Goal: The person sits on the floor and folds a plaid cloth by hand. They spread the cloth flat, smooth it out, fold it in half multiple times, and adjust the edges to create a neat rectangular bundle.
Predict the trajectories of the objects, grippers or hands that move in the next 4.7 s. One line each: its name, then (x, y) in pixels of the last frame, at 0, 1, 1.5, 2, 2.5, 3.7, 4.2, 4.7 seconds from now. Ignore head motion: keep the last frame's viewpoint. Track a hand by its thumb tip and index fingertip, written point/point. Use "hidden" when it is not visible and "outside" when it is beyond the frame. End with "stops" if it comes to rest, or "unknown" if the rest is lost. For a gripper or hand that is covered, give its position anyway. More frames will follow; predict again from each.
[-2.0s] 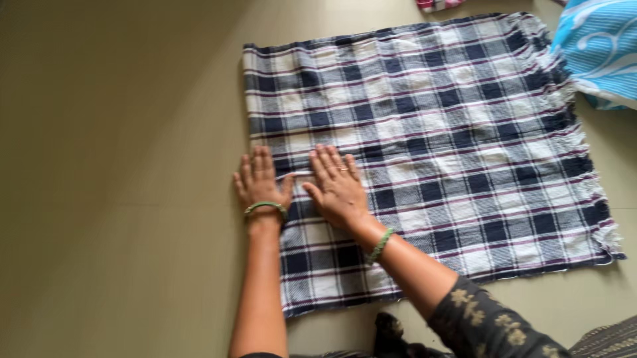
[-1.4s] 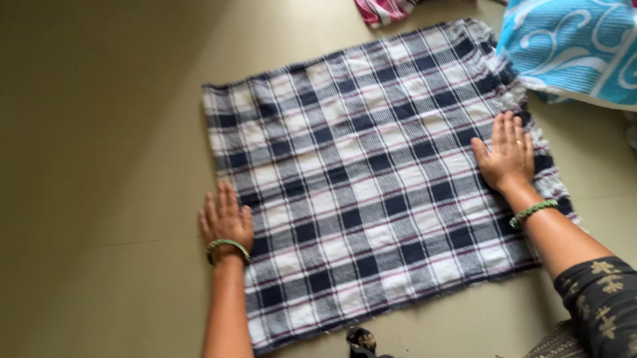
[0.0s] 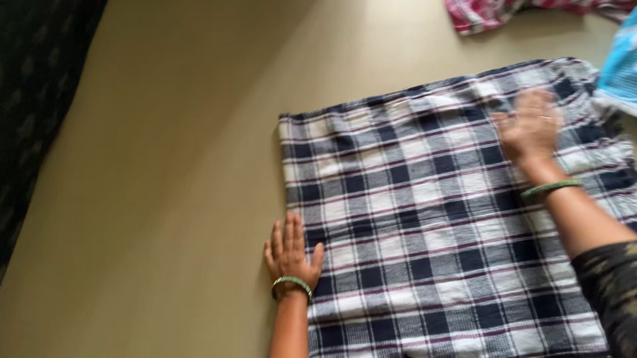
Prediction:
left hand: (318, 247)/(294, 216) (327, 240)/(297, 211) (325, 240)/(297, 209) (323, 241)/(295, 211) (323, 244)/(295, 214) (312, 235)/(282, 209) (314, 240)/(282, 214) (321, 245)/(288, 215)
right hand: (496, 112)/(525, 86) (273, 168)/(276, 131) (367, 127)/(369, 94) (421, 101)/(430, 73) (368, 126)/(371, 90) (468, 119)/(498, 68) (382, 211)/(392, 170) (560, 163)/(602, 135)

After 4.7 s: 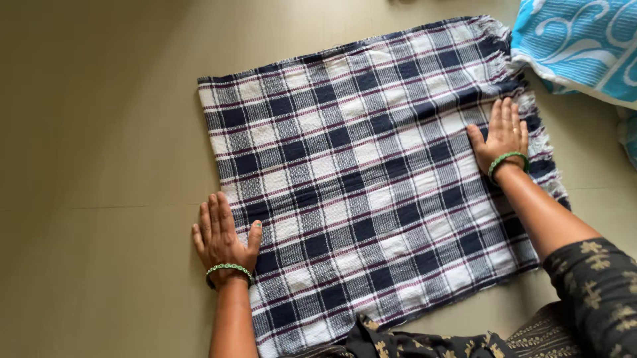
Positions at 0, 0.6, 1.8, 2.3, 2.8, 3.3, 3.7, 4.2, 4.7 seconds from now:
left hand: (258, 221)/(220, 193) (254, 218)/(233, 193) (256, 218)/(231, 189) (305, 258)/(298, 243) outside/(415, 338) outside/(406, 343) outside outside/(374, 350) (316, 335)/(294, 327)
right hand: (471, 126)/(502, 100) (385, 125)/(403, 102) (437, 143)/(457, 115) (459, 335)/(440, 308) (467, 316)/(455, 315) (488, 292)/(470, 287) (455, 306)/(395, 312) (442, 305)/(435, 314) (470, 269)/(428, 251)

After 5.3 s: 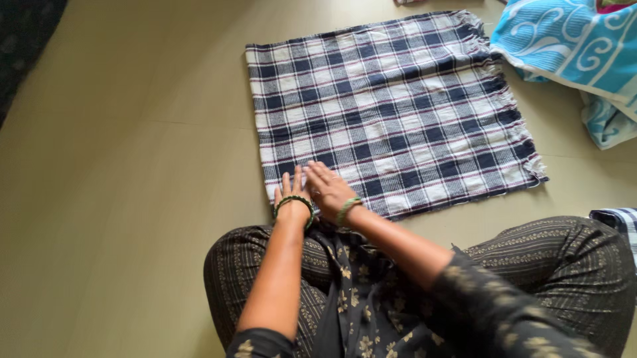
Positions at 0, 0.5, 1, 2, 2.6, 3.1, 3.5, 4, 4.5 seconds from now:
navy and white plaid fringed cloth: (388, 119) (388, 119) (388, 119) (388, 119) (390, 136) (407, 127) (431, 120) (424, 121) (386, 154)
left hand: (309, 206)/(308, 170) (304, 220)/(290, 178) (331, 213)/(319, 162) (324, 216)/(303, 177) (288, 216)/(266, 204) (351, 184)/(340, 172) (410, 198)/(398, 180) (351, 189)/(365, 191) (318, 173)/(328, 191)
right hand: (309, 194)/(306, 168) (406, 156)/(411, 157) (389, 185)/(396, 152) (499, 137)/(540, 158) (431, 185)/(439, 159) (421, 193)/(413, 174) (412, 195)/(401, 167) (411, 188)/(407, 178) (477, 141)/(480, 131)

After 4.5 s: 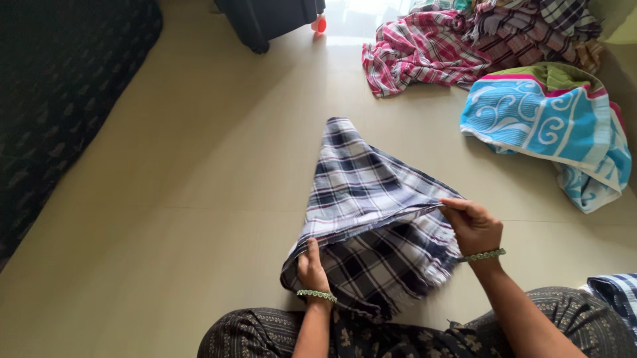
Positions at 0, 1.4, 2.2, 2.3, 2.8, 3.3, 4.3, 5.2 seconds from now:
navy and white plaid fringed cloth: (370, 219) (371, 213) (372, 216) (373, 215) (375, 217) (379, 216) (392, 219) (396, 214)
left hand: (308, 238)/(318, 255) (363, 247)/(368, 244) (352, 241)/(353, 234) (353, 242)/(353, 235) (354, 241)/(350, 233) (347, 238)/(345, 235) (384, 260)/(385, 254) (380, 252)/(372, 246)
right hand: (442, 206)/(444, 198) (448, 199)/(447, 191) (451, 198)/(449, 191) (457, 194)/(456, 186) (466, 191)/(467, 181) (465, 192)/(475, 182) (382, 270)/(382, 246) (415, 210)/(415, 205)

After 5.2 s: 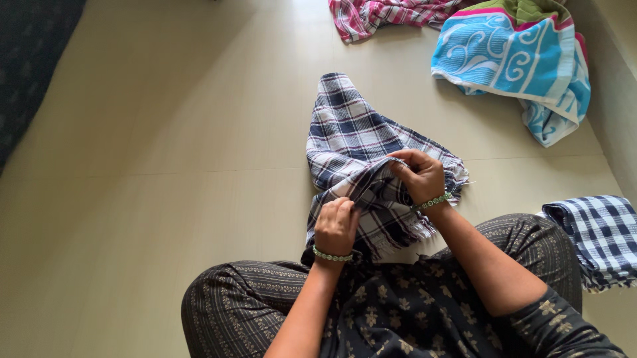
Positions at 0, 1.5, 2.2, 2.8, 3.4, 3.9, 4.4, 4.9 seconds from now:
left hand: (359, 207)/(350, 202) (355, 213)/(358, 206) (349, 209)/(345, 201) (355, 206)/(347, 203) (352, 203)/(350, 205) (348, 204)/(345, 199) (357, 208)/(357, 204) (338, 206)/(340, 191)
right hand: (391, 162)/(391, 157) (404, 156)/(404, 151) (413, 151)/(411, 146) (422, 146)/(423, 141) (425, 146)/(426, 140) (420, 146)/(424, 139) (362, 216)/(350, 196) (385, 171)/(384, 167)

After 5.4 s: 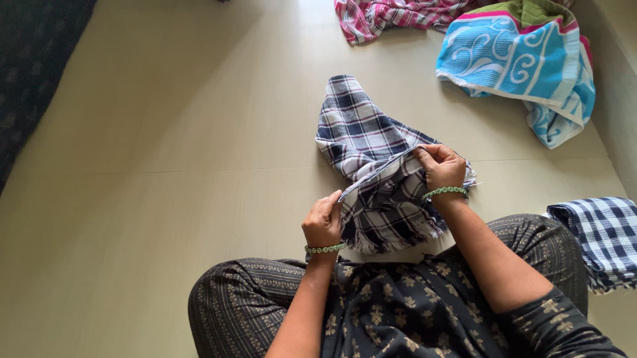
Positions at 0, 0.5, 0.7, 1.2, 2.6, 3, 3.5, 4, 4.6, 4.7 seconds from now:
navy and white plaid fringed cloth: (380, 167) (369, 162) (365, 170) (358, 160) (364, 135) (368, 138) (357, 142) stops
left hand: (338, 200)/(337, 190) (283, 192)/(284, 188) (258, 194)/(264, 190) (251, 155)/(205, 159) (321, 224)/(320, 199) (305, 218)/(294, 197) (302, 229)/(283, 198) (278, 224)/(267, 192) (285, 233)/(277, 198) (288, 235)/(277, 200)
right hand: (418, 149)/(419, 148) (404, 197)/(412, 152) (419, 205)/(423, 185) (527, 104)/(555, 83) (444, 135)/(437, 129) (397, 204)/(391, 194) (408, 202)/(407, 198) (410, 210)/(411, 206) stops

